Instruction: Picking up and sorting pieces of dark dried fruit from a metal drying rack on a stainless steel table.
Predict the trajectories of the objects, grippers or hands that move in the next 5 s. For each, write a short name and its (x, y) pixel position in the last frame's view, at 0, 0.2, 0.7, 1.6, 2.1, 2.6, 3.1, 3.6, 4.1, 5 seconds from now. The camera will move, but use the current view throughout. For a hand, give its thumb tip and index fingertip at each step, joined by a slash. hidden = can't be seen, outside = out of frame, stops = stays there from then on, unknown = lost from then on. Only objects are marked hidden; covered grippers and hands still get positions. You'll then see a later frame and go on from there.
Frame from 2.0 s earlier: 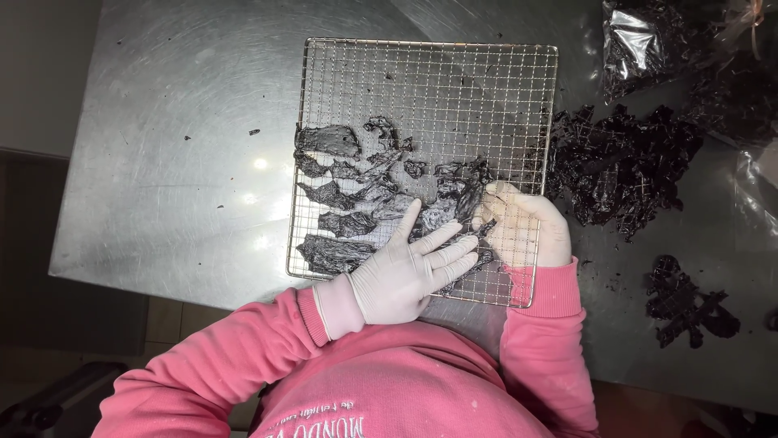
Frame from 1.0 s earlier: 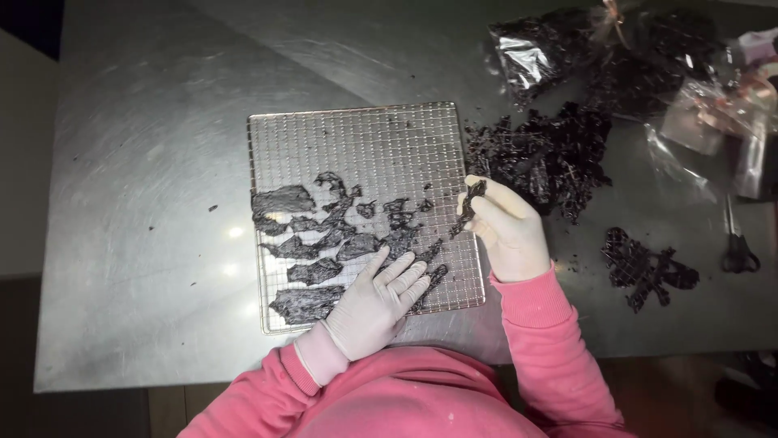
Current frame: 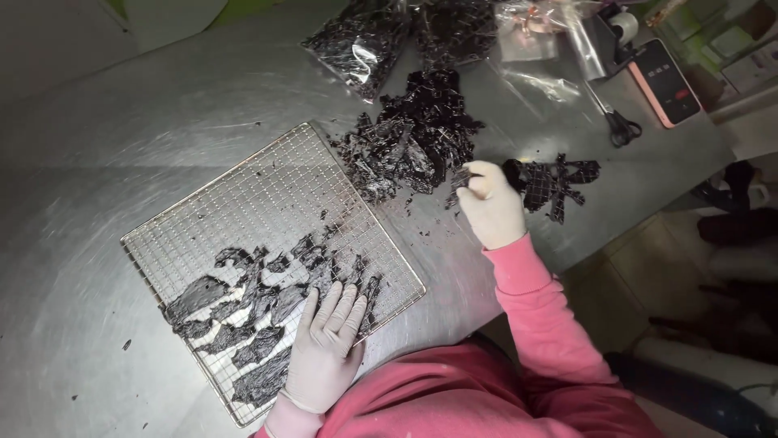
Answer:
square wire drying rack: (275, 275) (269, 269) (274, 223) (261, 270) (255, 282) (253, 279) stops
small dark dried fruit piece: (459, 183) (521, 166) hidden hidden hidden hidden hidden hidden hidden hidden
left hand: (360, 338)/(362, 298) (357, 336)/(360, 295) (358, 305)/(359, 270) (368, 332)/(345, 277) (356, 341)/(361, 298) (359, 340)/(363, 292) (359, 337)/(362, 293) (356, 342)/(356, 295) stops
right hand: (458, 193)/(464, 170) (520, 172)/(539, 146) (430, 214)/(417, 194) (385, 262)/(371, 246) (373, 252)/(370, 240) (373, 246)/(372, 236) (369, 249)/(362, 232) (370, 248)/(361, 234) stops

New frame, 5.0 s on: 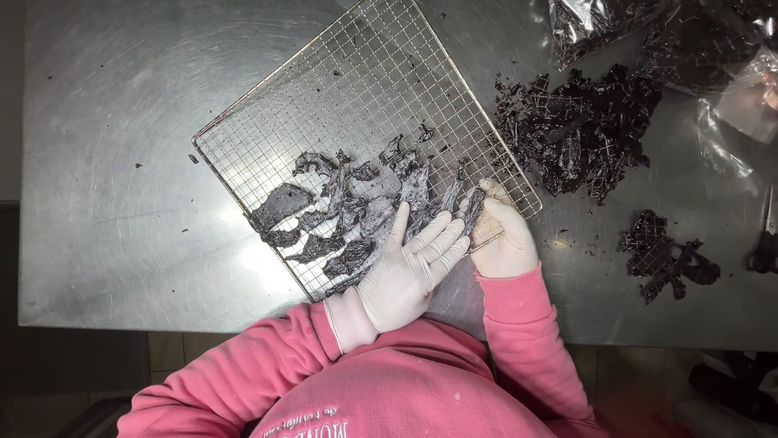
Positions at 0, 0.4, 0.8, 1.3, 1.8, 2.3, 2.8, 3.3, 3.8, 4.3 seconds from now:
left hand: (432, 275)/(464, 239) (430, 275)/(461, 236) (429, 274)/(461, 236) (433, 274)/(465, 238) (435, 272)/(470, 242) (442, 274)/(471, 244) (441, 272)/(474, 246) (414, 286)/(455, 254) (416, 289)/(456, 256) (415, 292)/(458, 261)
right hand: (490, 202)/(487, 185) (486, 201)/(490, 191) (491, 203)/(492, 189) (486, 214)/(486, 198) (478, 221)/(476, 196) (478, 219)/(476, 194) (473, 219)/(463, 199) (475, 215)/(470, 192) (475, 214)/(467, 190) (475, 216)/(471, 199)

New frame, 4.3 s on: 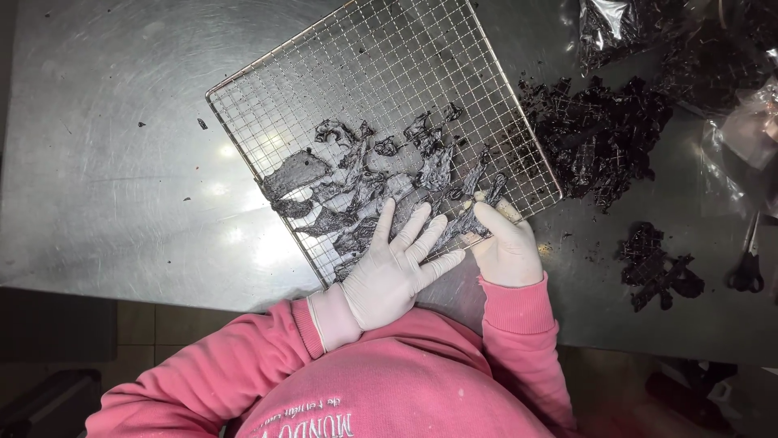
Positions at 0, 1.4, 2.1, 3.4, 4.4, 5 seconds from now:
left hand: (415, 279)/(463, 253) (416, 280)/(467, 254) (424, 271)/(467, 246) stops
right hand: (484, 209)/(482, 192) (506, 205)/(495, 189) (501, 211)/(478, 188) (512, 211)/(499, 202) (480, 216)/(482, 190) (474, 221)/(472, 199)

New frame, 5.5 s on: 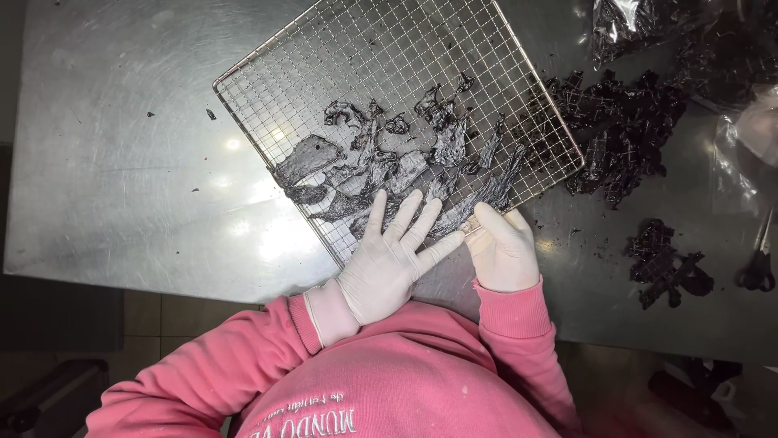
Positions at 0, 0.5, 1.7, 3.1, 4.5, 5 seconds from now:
square wire drying rack: (397, 112) (397, 109) (403, 106) (406, 106) (402, 104) (384, 95)
left hand: (416, 267)/(462, 234) (418, 269)/(462, 230) (420, 262)/(465, 228) (421, 261)/(467, 233) (422, 257)/(462, 224) (414, 246)/(455, 224)
right hand: (483, 205)/(479, 176) (484, 203)/(483, 187) (485, 205)/(483, 193) (478, 209)/(474, 182) (471, 212)/(470, 196) (484, 165)/(479, 156)

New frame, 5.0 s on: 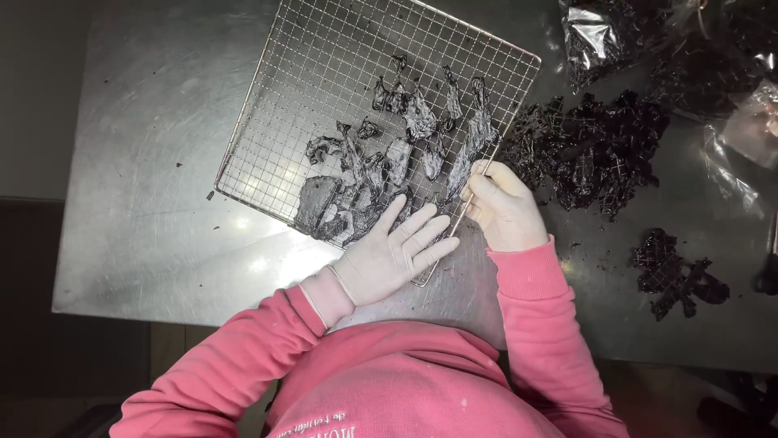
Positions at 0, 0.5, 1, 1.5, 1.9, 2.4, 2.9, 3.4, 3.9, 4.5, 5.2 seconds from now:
square wire drying rack: (377, 122) (368, 139) (365, 144) (360, 141) (355, 146) (355, 148) (354, 151) (354, 168) (354, 168) (355, 156) (359, 149)
long dark dried fruit strip: (478, 128) (478, 128) (478, 128) (478, 128) (478, 128) (478, 128) (457, 129) (602, 184) (655, 175) hidden hidden
left hand: (417, 260)/(454, 235) (440, 283)/(467, 248) (441, 282)/(465, 246) (443, 281)/(467, 244) (445, 279)/(465, 241) (447, 281)/(464, 241) (438, 275)/(464, 239) (435, 280)/(463, 246) (432, 278)/(464, 244) (444, 276)/(459, 232) (415, 264)/(437, 224)
right hand: (478, 178)/(473, 169) (474, 176)/(472, 165) (471, 174)/(465, 167) (473, 171)/(466, 168) (467, 180)/(461, 173) (463, 179)/(460, 178) (438, 181)/(481, 140) (547, 170)/(563, 160) (631, 162)/(629, 157) (464, 216)/(459, 200) (476, 213)/(467, 197)

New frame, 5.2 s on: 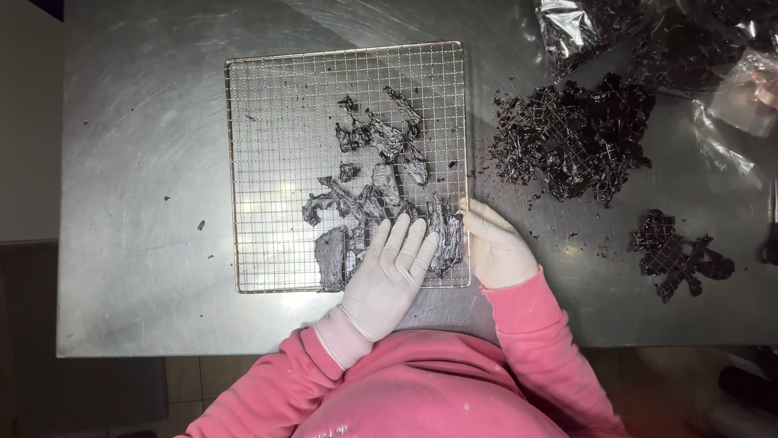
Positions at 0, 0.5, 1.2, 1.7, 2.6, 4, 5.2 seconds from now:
right hand: (471, 216)/(461, 201) (475, 216)/(457, 206) (476, 214)/(465, 204) (479, 211)/(463, 202) (480, 210)/(467, 205) (483, 234)/(467, 227) (486, 240)/(471, 234)

